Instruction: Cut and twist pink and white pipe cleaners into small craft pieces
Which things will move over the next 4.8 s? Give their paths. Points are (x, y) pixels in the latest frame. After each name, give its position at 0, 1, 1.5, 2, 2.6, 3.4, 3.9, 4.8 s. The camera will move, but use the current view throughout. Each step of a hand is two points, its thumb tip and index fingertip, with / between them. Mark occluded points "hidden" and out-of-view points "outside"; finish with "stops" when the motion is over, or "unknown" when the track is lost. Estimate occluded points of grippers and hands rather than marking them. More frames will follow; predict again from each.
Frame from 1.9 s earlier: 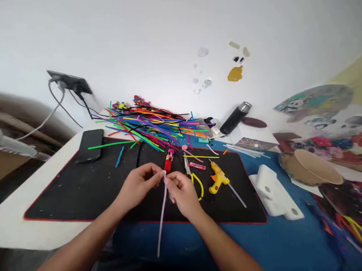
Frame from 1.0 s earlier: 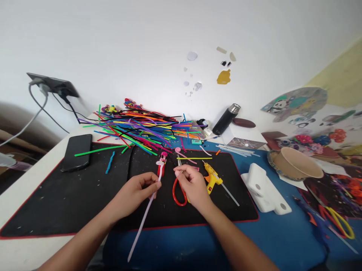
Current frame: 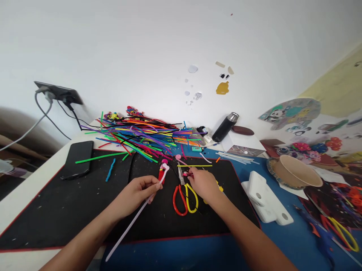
pale pink pipe cleaner: (137, 215) (152, 186) (161, 169) (151, 172) (142, 143) (145, 144) (146, 146) (151, 148)
pink lighter: (187, 174) (167, 179) (180, 164) (189, 159) hidden hidden (186, 176) (181, 177)
left hand: (164, 184)/(162, 191) (164, 165)/(164, 172) (163, 169)/(159, 178) (173, 192)/(168, 203) (156, 144)/(159, 154) (152, 145)/(154, 157) (154, 145)/(154, 158) (157, 146)/(156, 161)
right hand: (190, 176)/(190, 174) (161, 180)/(162, 182) (170, 166)/(169, 167) (175, 159)/(178, 168) (177, 159)/(171, 166) (177, 166)/(175, 179) (171, 168)/(179, 181) (169, 172)/(175, 182)

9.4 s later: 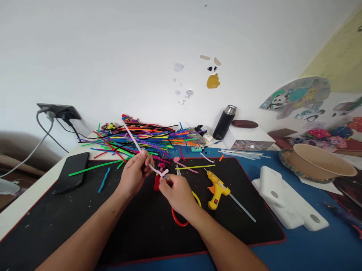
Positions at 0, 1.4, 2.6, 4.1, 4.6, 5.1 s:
pale pink pipe cleaner: (141, 152) (135, 149) (151, 204) (161, 187) (158, 194) (154, 196)
pink lighter: (168, 180) (170, 174) (182, 164) (180, 165) stops
left hand: (150, 150)/(147, 166) (143, 146)/(145, 161) (166, 177)/(178, 169) (168, 169)/(165, 176) (171, 173)/(165, 182) (171, 176)/(165, 184)
right hand: (161, 179)/(167, 189) (161, 174)/(168, 183) (176, 160)/(175, 169) (176, 162)/(173, 173) (173, 165)/(177, 179) (174, 166)/(178, 178)

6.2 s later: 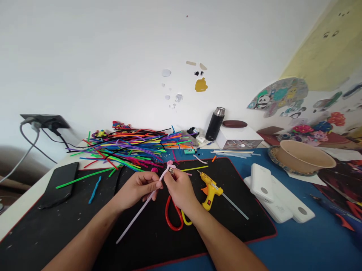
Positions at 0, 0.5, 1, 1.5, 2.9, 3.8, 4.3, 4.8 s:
pale pink pipe cleaner: (146, 202) (143, 203) (141, 201) (151, 206) (130, 197) (131, 168) (128, 165) (126, 164)
pink lighter: (172, 172) (170, 172) (167, 173) (171, 168) (176, 165) (171, 169) stops
left hand: (163, 183)/(157, 192) (163, 184)/(157, 193) (159, 180)/(153, 190) (160, 176)/(160, 183) (154, 171)/(158, 185) (161, 171)/(162, 171) (158, 167)/(157, 172) (161, 170)/(158, 176)
right hand: (165, 173)/(168, 183) (164, 174)/(166, 185) (158, 174)/(161, 183) (163, 167)/(166, 174) (167, 164)/(166, 167) (161, 169)/(166, 175) (164, 165)/(164, 170) (164, 166)/(166, 172)

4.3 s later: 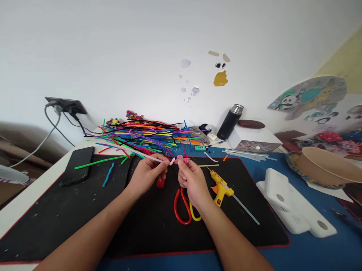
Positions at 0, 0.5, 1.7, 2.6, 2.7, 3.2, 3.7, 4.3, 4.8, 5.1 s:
pale pink pipe cleaner: (143, 155) (141, 153) (142, 150) (131, 149) (132, 149) (137, 151) (138, 151) (141, 152) stops
pink lighter: (186, 161) (185, 162) (185, 163) (163, 195) (162, 195) (163, 191) stops
short black pipe cleaner piece: hidden hidden hidden hidden hidden hidden hidden (194, 196) (203, 185) (208, 177)
left hand: (171, 160)/(169, 165) (175, 164)/(170, 169) (171, 164)/(167, 172) (155, 148)/(153, 157) (156, 148)/(154, 158) (159, 151)/(157, 159) (161, 152)/(158, 161) (163, 154)/(160, 162) (165, 156)/(162, 163) (165, 156)/(162, 163)
right hand: (178, 159)/(176, 164) (178, 159)/(178, 166) (176, 160)/(177, 166) (158, 200)/(158, 198) (157, 201)/(157, 197) (180, 188)/(180, 184) (183, 207)/(184, 193) (199, 200)/(196, 198) (205, 185)/(204, 187) (211, 177)/(210, 177)

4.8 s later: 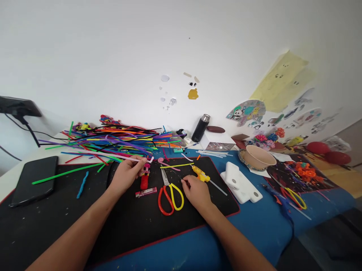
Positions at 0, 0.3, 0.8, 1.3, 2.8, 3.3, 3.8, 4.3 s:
pale pink pipe cleaner: (126, 158) (126, 158) (125, 158) (122, 158) (120, 160) (126, 154) (130, 158) (134, 160)
red and yellow scissors: (168, 190) (168, 190) (167, 190) (169, 192) (169, 182) (168, 187) (166, 191) (165, 193)
short black pipe cleaner piece: (182, 180) (186, 173) (188, 184) stops
left hand: (150, 158)/(146, 166) (150, 158)/(146, 165) (151, 159)/(146, 165) (150, 158)/(147, 165) (149, 157)/(149, 161) (154, 151)/(150, 158) (158, 155)/(155, 162) (161, 158)/(158, 165)
right hand: (183, 181)/(183, 182) (188, 173)/(188, 174) (167, 204)/(167, 193) (172, 203)/(168, 194) (175, 179)/(161, 178) (173, 186)/(161, 184) (165, 189)/(159, 189) (163, 189)/(158, 189)

